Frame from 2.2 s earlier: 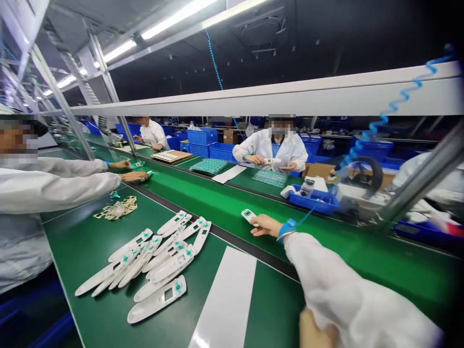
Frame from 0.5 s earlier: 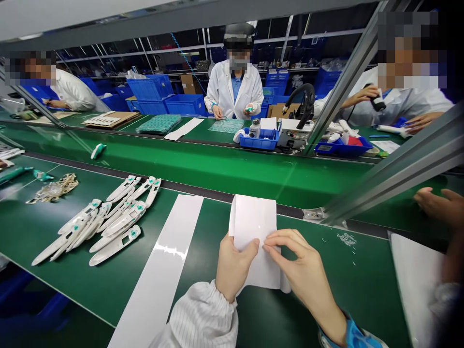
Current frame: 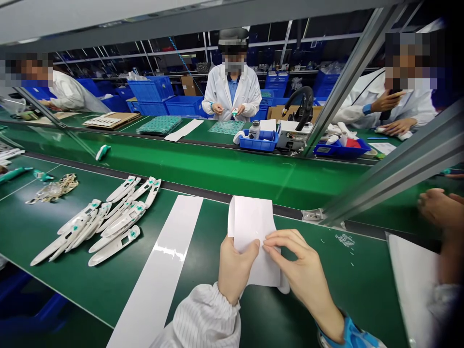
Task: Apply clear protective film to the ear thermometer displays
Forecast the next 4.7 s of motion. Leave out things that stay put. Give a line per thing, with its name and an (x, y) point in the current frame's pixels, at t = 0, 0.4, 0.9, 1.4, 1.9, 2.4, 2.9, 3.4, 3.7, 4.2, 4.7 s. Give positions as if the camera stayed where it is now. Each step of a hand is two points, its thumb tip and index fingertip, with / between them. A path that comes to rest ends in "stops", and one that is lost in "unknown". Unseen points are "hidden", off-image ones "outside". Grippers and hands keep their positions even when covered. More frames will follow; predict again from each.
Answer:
white and teal ear thermometer: (283, 284) (283, 284) (283, 284) (283, 284) (273, 245) (265, 237) (257, 230) (257, 228) stops
folded white film backing sheet: (254, 240) (254, 238) (253, 246) (221, 247) (215, 238) stops
small clear protective film: hidden hidden (261, 244) (278, 242) (287, 240) (271, 227) (261, 221) stops
left hand: (259, 237)/(254, 242) (260, 238)/(257, 242) (249, 231)/(247, 236) (216, 239)/(202, 224) (276, 256)/(263, 231) (272, 252)/(256, 209) (269, 247)/(250, 200) (270, 245)/(249, 200) (271, 244)/(249, 197) (271, 243)/(247, 195) (272, 234)/(248, 193)
right hand: (269, 245)/(266, 248) (269, 244)/(267, 246) (267, 250)/(266, 254) (285, 236)/(286, 239) (293, 236)/(294, 237) (277, 225)/(278, 228) (270, 219)/(271, 220) (270, 217)/(271, 217) (269, 215)/(270, 216) stops

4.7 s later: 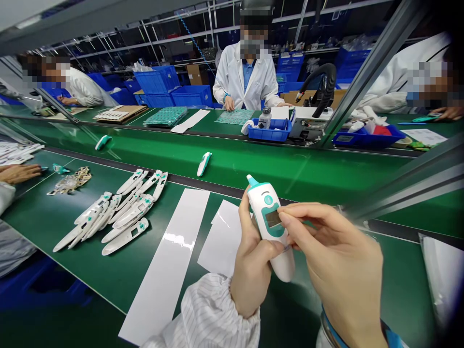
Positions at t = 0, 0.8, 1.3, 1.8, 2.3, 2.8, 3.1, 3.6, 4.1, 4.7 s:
white and teal ear thermometer: (272, 230) (270, 229) (269, 228) (269, 230) (274, 236) (272, 232) (270, 230) (271, 234) (275, 230) (310, 171)
left hand: (288, 238)/(258, 188) (266, 219)/(250, 190) (269, 222)/(249, 190) (268, 219)/(250, 190) (274, 223)/(259, 194) (273, 223)/(256, 187) (267, 216)/(248, 188) (276, 223)/(255, 190) (289, 244)/(266, 192) (243, 223)/(242, 208)
right hand: (285, 214)/(285, 213) (287, 215)/(286, 218) (286, 214)/(285, 218) (278, 219)/(289, 204) (287, 211)/(297, 201) (296, 205)/(287, 209) (278, 217)/(282, 229) (295, 210)/(299, 214) (276, 205)/(266, 215) (310, 159)/(317, 158)

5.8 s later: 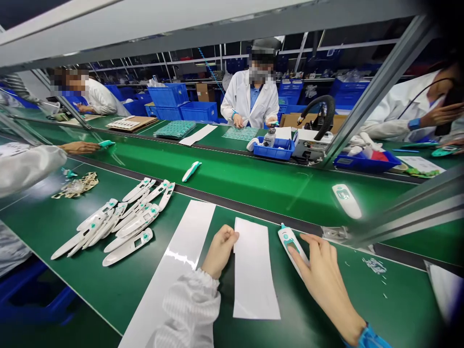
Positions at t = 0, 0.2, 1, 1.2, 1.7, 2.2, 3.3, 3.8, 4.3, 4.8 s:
white and teal ear thermometer: (294, 248) (295, 250) (302, 255) stops
white and teal ear thermometer: (191, 171) (191, 171) (191, 171) (191, 171) (191, 171) (191, 171) (191, 171) (258, 180) (286, 226) (270, 223)
folded white film backing sheet: (254, 268) (259, 279) (282, 267) (280, 266) (244, 264) stops
small clear protective film: hidden hidden hidden hidden hidden (256, 265) (279, 253) (299, 240) (298, 229) (280, 228)
left hand: (238, 232)/(232, 240) (239, 228)/(232, 234) (284, 256)/(272, 234) (282, 253)/(272, 241) (246, 266)/(255, 250) (244, 266)/(251, 244) (246, 203)/(242, 192) (267, 183)/(262, 180) (294, 217)/(281, 210) (267, 218)/(267, 200)
right hand: (292, 248)/(298, 238) (278, 245)/(273, 232) (300, 242)/(293, 235) (307, 243)/(311, 228) (269, 270)/(264, 265) (260, 263)/(257, 268) (284, 248)/(287, 251) (307, 239)/(306, 245) (307, 226)/(310, 227) (289, 222)/(295, 222)

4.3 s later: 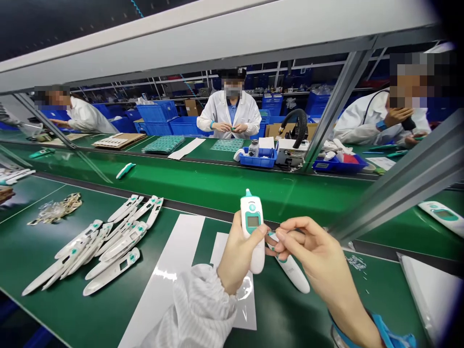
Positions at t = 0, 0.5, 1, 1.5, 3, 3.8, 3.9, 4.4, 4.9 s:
white and teal ear thermometer: (253, 232) (220, 230) (206, 226) (215, 226) (235, 231) (243, 212) (268, 204) (279, 214) (279, 214)
white and teal ear thermometer: hidden (253, 196) (253, 196) (253, 196) (253, 196) (253, 196) (253, 196) (255, 193) (200, 261)
small clear protective film: (272, 234) (256, 234) (251, 227) (252, 227) (254, 226) hidden hidden hidden hidden
left hand: (269, 223)/(259, 218) (247, 226)/(248, 209) (256, 249)/(251, 211) (256, 248)/(251, 210) (252, 228)/(249, 209) (251, 243)/(240, 217) (237, 244)/(233, 225) (219, 250)/(208, 237) (212, 245)/(209, 238)
right hand: (278, 230)/(283, 231) (263, 228)/(269, 227) (256, 223)/(261, 222) (257, 223)/(262, 222) (267, 219)/(271, 217) (270, 202)/(270, 204) (281, 197)/(284, 198) (253, 196)/(259, 195) (232, 271)/(227, 261)

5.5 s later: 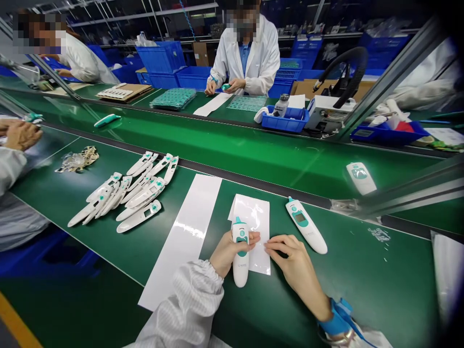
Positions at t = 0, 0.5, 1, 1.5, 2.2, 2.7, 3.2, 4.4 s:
white and teal ear thermometer: (240, 251) (243, 251) (240, 252) (254, 246) (270, 242) (273, 243) (278, 242) (287, 237)
small clear protective film: hidden hidden (260, 245) (266, 243) (270, 232) (269, 226) stops
left hand: (255, 248)/(259, 235) (256, 250)/(260, 235) (255, 246)/(255, 231) (246, 211)/(259, 218) (270, 213)/(270, 210) (254, 202)/(268, 209) (259, 210)/(268, 209) (275, 229)/(273, 202)
right hand: (267, 246)/(263, 249) (268, 250)/(266, 254) (265, 247)/(265, 250) (271, 239)/(274, 237) (276, 224)/(281, 221) (276, 226)/(281, 221) (276, 222)/(280, 220) (278, 221)/(282, 221)

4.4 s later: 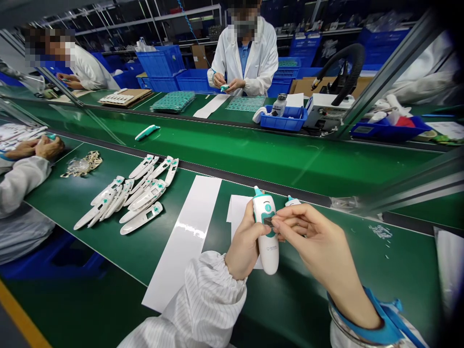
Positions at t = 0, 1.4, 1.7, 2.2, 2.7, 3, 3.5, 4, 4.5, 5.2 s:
white and teal ear thermometer: (293, 202) (293, 202) (293, 202) (293, 202) (293, 202) (293, 202) (293, 202) (293, 202) (293, 202) (317, 224)
white and teal ear thermometer: hidden (266, 221) (316, 158) (346, 164) stops
small clear protective film: hidden hidden hidden hidden hidden hidden hidden (251, 248) (289, 233) (343, 232)
left hand: (272, 227)/(270, 201) (267, 228)/(263, 195) (256, 234)/(259, 213) (242, 232)/(254, 224) (261, 254)/(265, 233) (263, 263)/(263, 225) (261, 264)/(258, 220) (262, 258)/(259, 221) (268, 234)/(267, 213) (320, 211)/(310, 209)
right hand: (274, 220)/(278, 219) (264, 213)/(261, 204) (305, 155)/(308, 157) (274, 210)/(271, 214) (269, 242)/(264, 243) (265, 242)/(259, 245) (256, 239)/(251, 246) (260, 248)/(259, 252) (294, 231)/(296, 228) (351, 225)/(345, 219)

